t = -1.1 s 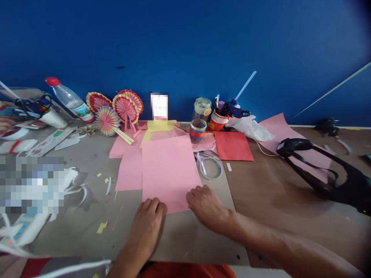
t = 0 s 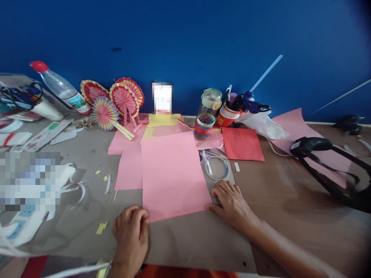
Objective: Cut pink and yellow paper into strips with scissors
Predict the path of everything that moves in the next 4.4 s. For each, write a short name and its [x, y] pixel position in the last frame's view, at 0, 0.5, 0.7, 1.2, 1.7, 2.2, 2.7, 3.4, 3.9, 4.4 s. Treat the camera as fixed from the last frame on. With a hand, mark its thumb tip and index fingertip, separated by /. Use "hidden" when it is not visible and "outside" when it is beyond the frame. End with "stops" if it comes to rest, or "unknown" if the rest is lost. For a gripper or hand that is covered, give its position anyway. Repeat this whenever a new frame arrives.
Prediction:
pink paper sheet with folded edge: [173, 175] [174, 176] [174, 176] [173, 174] [161, 178] [142, 174] [146, 167] [141, 168] stops
left hand: [141, 219]/[145, 217] [139, 220]/[145, 215] [139, 219]/[146, 214] [140, 215]/[144, 206] [157, 229]/[158, 218] [135, 202]/[131, 197] [150, 201]/[146, 199] [141, 195]/[139, 194] [143, 196]/[140, 196] [144, 197]/[141, 198]
right hand: [208, 201]/[214, 199] [214, 200]/[218, 202] [219, 200]/[221, 204] [201, 211]/[199, 211] [176, 220]/[176, 223] [199, 167]/[197, 165] [154, 203]/[155, 203] [196, 152]/[193, 154] [200, 146]/[196, 143] [207, 153]/[201, 150]

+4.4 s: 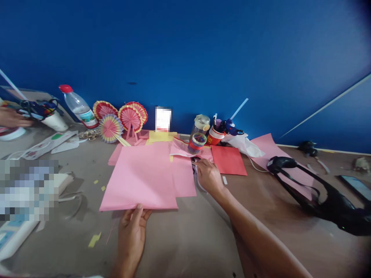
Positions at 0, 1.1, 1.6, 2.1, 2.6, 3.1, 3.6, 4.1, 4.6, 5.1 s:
pink paper sheet with folded edge: [143, 178] [142, 178] [142, 178] [142, 179] [142, 181] [145, 182] [152, 175] [146, 177] [146, 181] [146, 182]
black-handled scissors: [194, 162] [194, 162] [194, 162] [196, 166] [200, 174] [204, 188] [165, 211] [186, 214] [185, 194] [185, 194]
thin white tape roll: [205, 184] [203, 191] [212, 199] stops
slim silver utility knife: hidden hidden [215, 176] hidden hidden hidden [222, 188] stops
left hand: [143, 203]/[139, 205] [143, 203]/[139, 203] [143, 203]/[139, 202] [144, 203]/[140, 203] [143, 205]/[141, 205] [148, 205]/[145, 208] [152, 200]/[150, 201] [143, 198]/[139, 199] [143, 206]/[140, 209] [144, 206]/[140, 207]
right hand: [199, 167]/[194, 164] [206, 175]/[203, 176] [224, 182]/[224, 183] [202, 171]/[199, 168] [211, 173]/[206, 170] [217, 190]/[210, 190] [179, 215]/[170, 205] [189, 229]/[176, 215] [179, 196]/[179, 193] [175, 206]/[179, 190]

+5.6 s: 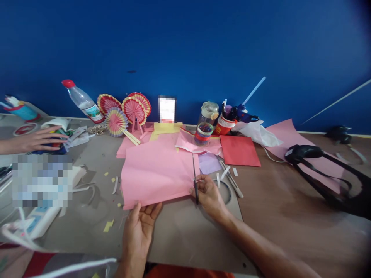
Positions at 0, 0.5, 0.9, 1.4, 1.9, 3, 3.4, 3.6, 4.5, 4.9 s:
pink paper sheet with folded edge: [158, 174] [158, 172] [158, 175] [149, 133] [171, 156] [168, 157] stops
black-handled scissors: [195, 180] [195, 179] [197, 178] hidden [199, 171] [220, 165] [208, 185] [204, 179] [207, 161] [206, 166]
left hand: [141, 198]/[141, 197] [135, 196]/[135, 195] [132, 205]/[136, 209] [94, 158]/[109, 158] [152, 184]/[144, 172] [178, 197]/[181, 189] stops
right hand: [190, 190]/[196, 180] [191, 189]/[198, 179] [192, 186]/[199, 176] [209, 143]/[228, 125] [203, 181]/[200, 172] [222, 171]/[220, 167] [209, 192]/[211, 188] [205, 190]/[205, 181] [209, 170]/[205, 160] [217, 166]/[210, 161]

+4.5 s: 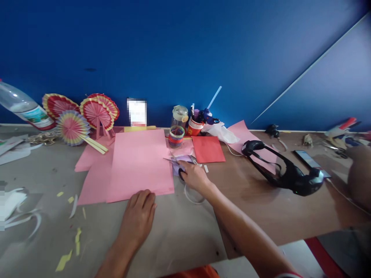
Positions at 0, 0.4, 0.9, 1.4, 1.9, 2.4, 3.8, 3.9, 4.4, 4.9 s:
thin white tape roll: [195, 192] [195, 192] [195, 192] [200, 159] [186, 161] [183, 160] [199, 158] stops
slim silver utility knife: hidden hidden [202, 169] [203, 152] [199, 152] [186, 160] [234, 143] [237, 142] [220, 145] [210, 145]
small jar with red and blue band: [176, 137] [176, 137] [176, 137] [176, 137] [176, 137] [176, 137] [167, 135] [170, 135] stops
left hand: [153, 203]/[155, 195] [153, 203]/[156, 196] [153, 204]/[156, 195] [152, 203]/[156, 196] [152, 204]/[156, 196] [180, 175]/[180, 163] [191, 149]/[192, 140] [174, 137]/[172, 131] [169, 132]/[171, 128] [170, 145]/[173, 141]
right hand: [183, 172]/[179, 162] [190, 167]/[184, 163] [209, 178]/[206, 176] [212, 165]/[208, 156] [207, 159]/[201, 152] [195, 167]/[190, 161] unknown

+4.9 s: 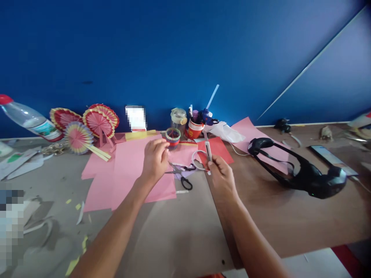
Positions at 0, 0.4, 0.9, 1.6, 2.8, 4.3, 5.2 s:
slim silver utility knife: [208, 148] [181, 173] [187, 190] [185, 194] stops
left hand: [167, 150]/[171, 145] [162, 198]/[171, 197] [162, 199]/[169, 198] [158, 199]/[167, 196] [163, 194]/[166, 196] [169, 192]/[170, 195] [169, 192]/[170, 195]
right hand: [209, 162]/[204, 160] [195, 183]/[187, 175] [201, 196]/[191, 192] [201, 198]/[190, 195] [199, 192]/[190, 190] [200, 192]/[188, 190] [200, 195]/[188, 193]

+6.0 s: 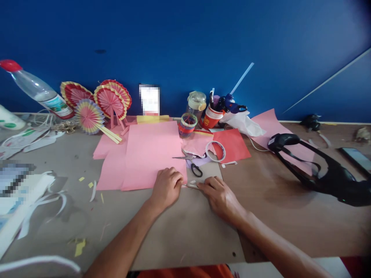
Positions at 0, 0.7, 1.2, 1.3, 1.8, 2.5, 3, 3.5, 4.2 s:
slim silver utility knife: [194, 185] [187, 187] [185, 186] [185, 187] [185, 188] [180, 190] [174, 190] stops
left hand: [180, 180]/[181, 184] [181, 180]/[181, 183] [164, 184]/[173, 186] [162, 183]/[171, 185] [165, 183]/[171, 186] [166, 184]/[172, 186] [167, 185]/[172, 187] [159, 185]/[165, 187] [158, 185]/[163, 178]
right hand: [207, 189]/[195, 185] [200, 192]/[189, 186] [201, 192]/[190, 186] [202, 193]/[190, 186] [201, 192]/[189, 187] [196, 195]/[184, 190] [188, 197]/[177, 190] stops

